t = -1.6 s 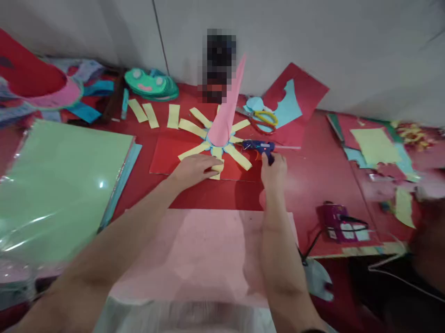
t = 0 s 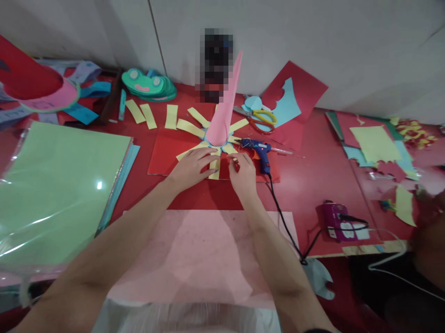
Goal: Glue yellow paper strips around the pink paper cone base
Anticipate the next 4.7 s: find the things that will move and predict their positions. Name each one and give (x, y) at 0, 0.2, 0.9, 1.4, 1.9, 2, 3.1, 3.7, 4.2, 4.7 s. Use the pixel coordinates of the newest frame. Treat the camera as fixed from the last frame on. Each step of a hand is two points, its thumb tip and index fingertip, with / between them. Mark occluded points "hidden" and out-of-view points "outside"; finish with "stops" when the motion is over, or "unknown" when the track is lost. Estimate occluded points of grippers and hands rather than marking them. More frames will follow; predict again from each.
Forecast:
left hand: (215, 168)/(220, 159) (215, 171)/(222, 160) (215, 175)/(221, 168) (213, 174)/(221, 170) (213, 176)/(220, 166) (214, 176)/(220, 162) (212, 174)/(215, 152) (214, 168)/(212, 146) stops
right hand: (233, 161)/(226, 158) (231, 161)/(221, 154) (229, 162)/(221, 153) (225, 163)/(216, 151) stops

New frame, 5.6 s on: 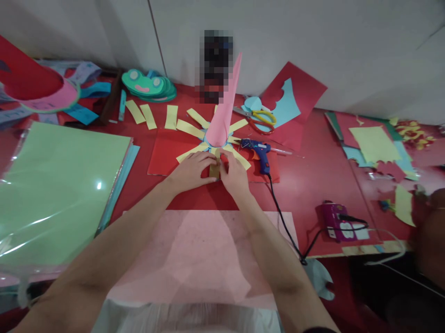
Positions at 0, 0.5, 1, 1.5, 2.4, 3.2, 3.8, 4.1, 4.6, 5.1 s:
left hand: (216, 178)/(217, 166) (213, 166)/(215, 152) stops

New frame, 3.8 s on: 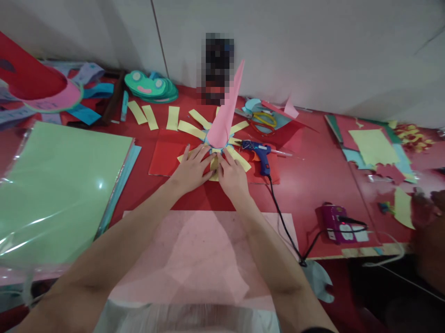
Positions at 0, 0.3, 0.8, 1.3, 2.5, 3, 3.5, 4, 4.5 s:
blue hot glue gun: (261, 150) (261, 150) (261, 150) (261, 150) (259, 149) (261, 144) (267, 138) stops
left hand: (212, 170)/(217, 155) (212, 170)/(218, 155) (213, 170)/(218, 155) (212, 170)/(216, 155) (195, 152)/(196, 142) (192, 152)/(194, 141) (191, 152)/(194, 147) stops
right hand: (221, 165)/(216, 153) (221, 166)/(216, 154) (221, 166)/(217, 155) (220, 166)/(216, 157) (262, 155)/(262, 159) (265, 151)/(265, 157) (271, 146)/(267, 148) (275, 148)/(268, 151) (277, 147)/(270, 152)

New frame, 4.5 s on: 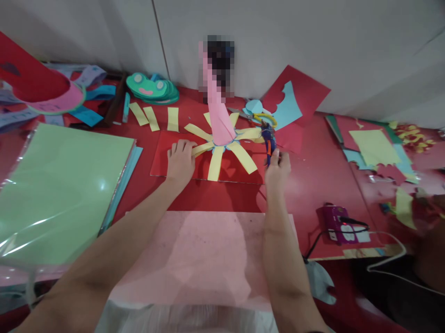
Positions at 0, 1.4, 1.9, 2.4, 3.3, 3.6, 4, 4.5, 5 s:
blue hot glue gun: (269, 140) (292, 135) (311, 133) (315, 136) (226, 165) (227, 161) (229, 160) (231, 157) (248, 148)
pink paper cone with yellow strips: (221, 128) (227, 135) (227, 135) (227, 135) (227, 135) (227, 135) (227, 135) (230, 132) (230, 129)
left hand: (192, 153)/(197, 146) (192, 153)/(195, 146) (193, 153)/(195, 146) (193, 153)/(195, 144) (190, 151)/(191, 143) (187, 153)/(191, 146) (186, 148)/(190, 140) (194, 145)/(190, 136) (202, 160)/(208, 148)
right hand: (278, 148)/(271, 153) (291, 149)/(290, 147) (306, 151)/(305, 147) (292, 149)/(297, 146) (232, 176)/(230, 172) (235, 173)/(234, 170) (236, 172)/(235, 170) (234, 169)/(237, 166) (243, 159)/(244, 161)

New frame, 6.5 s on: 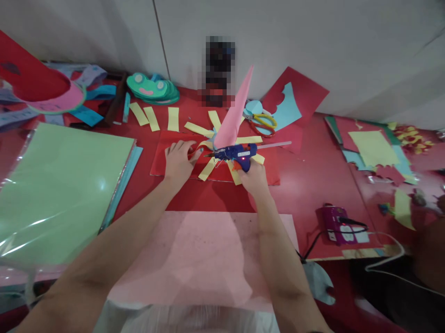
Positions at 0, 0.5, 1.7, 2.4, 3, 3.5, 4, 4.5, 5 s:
blue hot glue gun: (238, 154) (254, 147) (251, 149) (248, 149) (242, 148) (242, 147) (241, 146) (243, 147) (247, 149)
left hand: (200, 149)/(197, 145) (203, 152)/(206, 147) (206, 164)/(216, 155) (210, 164)/(215, 160) stops
right hand: (237, 166)/(238, 164) (250, 160)/(255, 150) (249, 152)/(249, 160) (237, 161)/(254, 156) (241, 159)/(250, 152) (244, 161)/(249, 150) (244, 160)/(248, 149) (246, 160)/(249, 149) (240, 159)/(253, 153)

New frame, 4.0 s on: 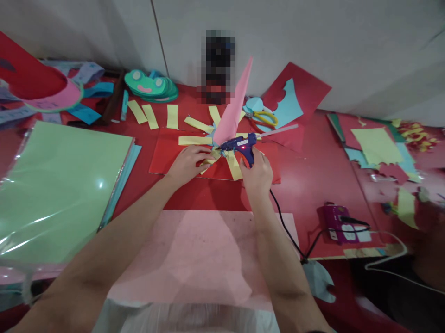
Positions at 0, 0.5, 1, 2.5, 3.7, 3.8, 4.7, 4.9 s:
blue hot glue gun: (241, 144) (243, 145) (247, 147) (278, 147) (280, 151) stops
right hand: (244, 159)/(248, 147) (246, 158)/(249, 147) (240, 157)/(253, 151) (281, 154)/(278, 148) (234, 161)/(228, 157) (230, 163)/(223, 158) (224, 166)/(216, 157) (224, 166)/(217, 156)

